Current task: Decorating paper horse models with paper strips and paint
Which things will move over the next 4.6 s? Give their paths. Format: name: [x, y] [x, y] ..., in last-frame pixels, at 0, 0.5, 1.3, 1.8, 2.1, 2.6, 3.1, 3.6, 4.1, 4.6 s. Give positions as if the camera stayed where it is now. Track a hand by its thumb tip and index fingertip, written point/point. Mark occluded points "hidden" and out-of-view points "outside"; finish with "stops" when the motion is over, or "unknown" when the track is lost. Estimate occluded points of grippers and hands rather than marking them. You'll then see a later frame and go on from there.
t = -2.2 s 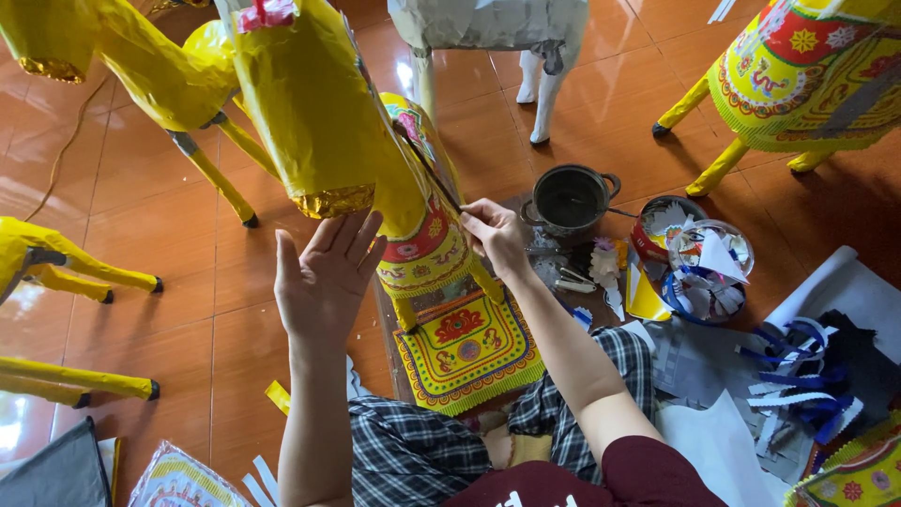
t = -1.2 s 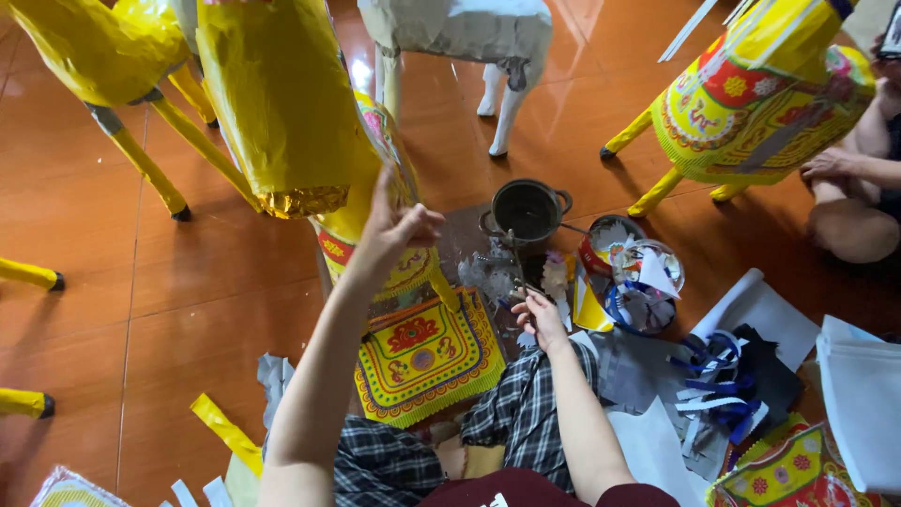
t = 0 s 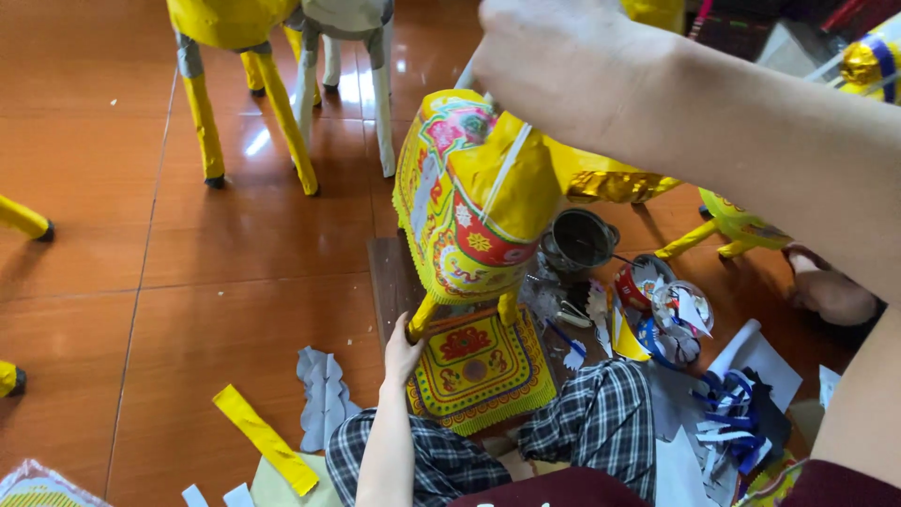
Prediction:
thin dark glue brush: [661, 94] [477, 115] [525, 131] outside outside [511, 27] [648, 52] [773, 75] [618, 241] [603, 271]
left hand: [424, 339]/[407, 312] [421, 344]/[415, 320] [405, 339]/[397, 316] [402, 338]/[394, 316] [404, 336]/[396, 315] [403, 334]/[392, 313] [390, 358]/[381, 347] [406, 384]/[400, 374] [394, 396]/[391, 383] [392, 398]/[394, 394]
right hand: [528, 74]/[535, 85] [549, 69]/[546, 75] [522, 64]/[514, 68] [476, 95]/[472, 89] [496, 81]/[484, 74] [482, 111]/[478, 102] unknown

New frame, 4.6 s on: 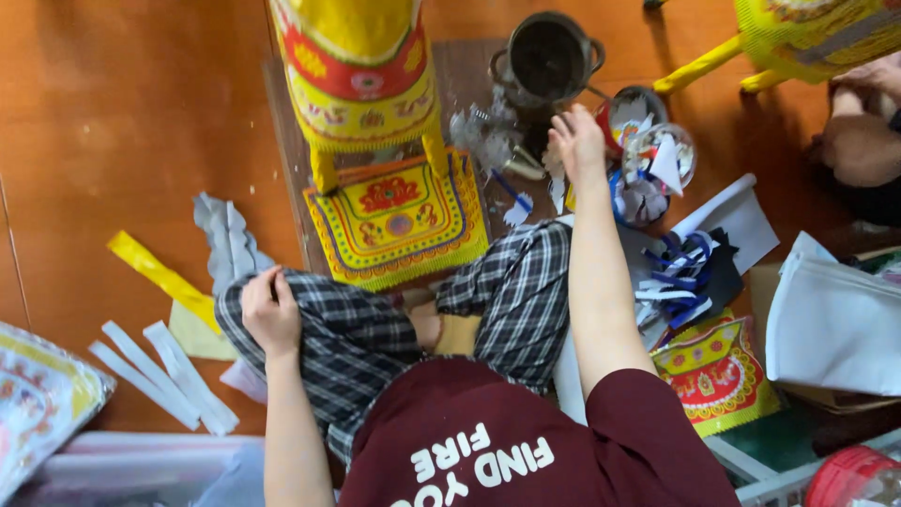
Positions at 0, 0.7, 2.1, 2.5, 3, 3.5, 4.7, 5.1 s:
blue scalloped paper strip: hidden hidden [436, 282] [395, 287] [411, 280] [409, 253] [447, 199] [395, 66]
left hand: [280, 270]/[282, 267] [469, 308]/[483, 279] [428, 293]/[429, 270] [387, 305]/[392, 289] [359, 290]/[366, 284] [285, 291]/[295, 280] [181, 312]/[178, 279] outside
right hand: [574, 108]/[572, 106] [588, 255]/[581, 260] [465, 283]/[446, 276] [406, 290]/[408, 288] [464, 277]/[460, 271] [536, 230]/[534, 223] [773, 83]/[778, 75] [897, 16]/outside

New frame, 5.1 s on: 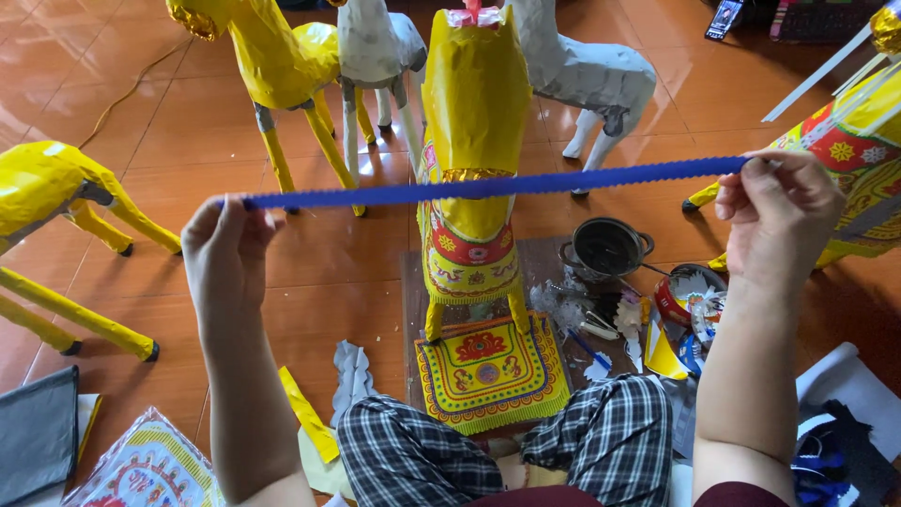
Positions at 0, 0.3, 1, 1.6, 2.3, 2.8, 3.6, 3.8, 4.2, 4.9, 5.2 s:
blue scalloped paper strip: [496, 187] [501, 159] [502, 166] [459, 170] [444, 171] [449, 160] [464, 148] [459, 151] [456, 148] [452, 139] [452, 139]
left hand: [232, 202]/[243, 208] [240, 156]/[252, 169] [308, 168]/[318, 174] [401, 156]/[398, 161] [418, 160]/[414, 153] [425, 153]/[423, 146] [414, 176]/[433, 166] [410, 169]/[429, 158] [417, 165]/[421, 146] [319, 314]/[324, 306] [270, 407]/[274, 397]
right hand: [751, 159]/[756, 162] [756, 146]/[759, 145] [687, 171]/[688, 170] [510, 166]/[512, 164] [479, 152]/[484, 157] [497, 161]/[488, 144] [520, 141]/[488, 126] [524, 148]/[497, 132] [505, 152]/[484, 132] [477, 181]/[489, 162] [491, 189]/[490, 183]

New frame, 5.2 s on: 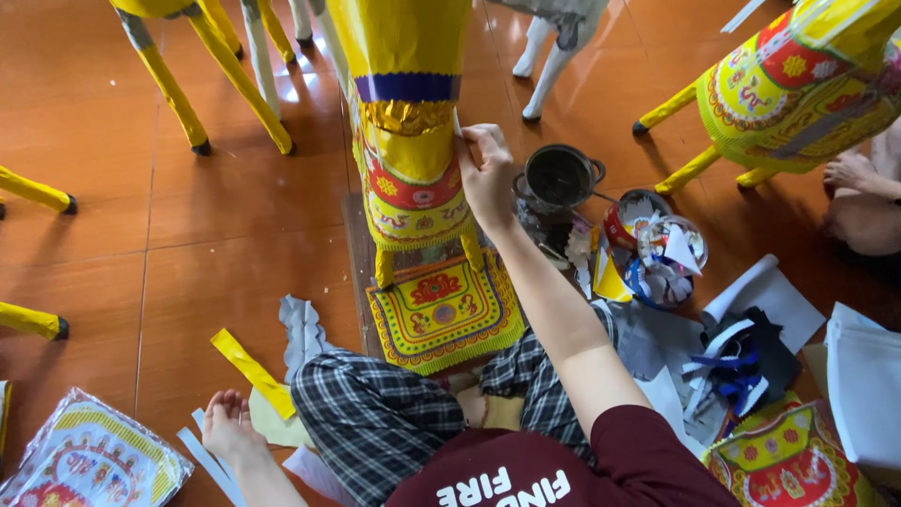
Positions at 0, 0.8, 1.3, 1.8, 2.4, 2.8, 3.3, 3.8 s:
left hand: [217, 401]/[219, 390] [264, 376]/[268, 366] [331, 351]/[333, 344] stops
right hand: [456, 139]/[454, 132] [474, 149]/[469, 136] [460, 141]/[451, 135] [457, 163]/[452, 149] [473, 179]/[478, 179] [463, 158]/[454, 143] [465, 172]/[458, 145] [465, 182]/[465, 158]

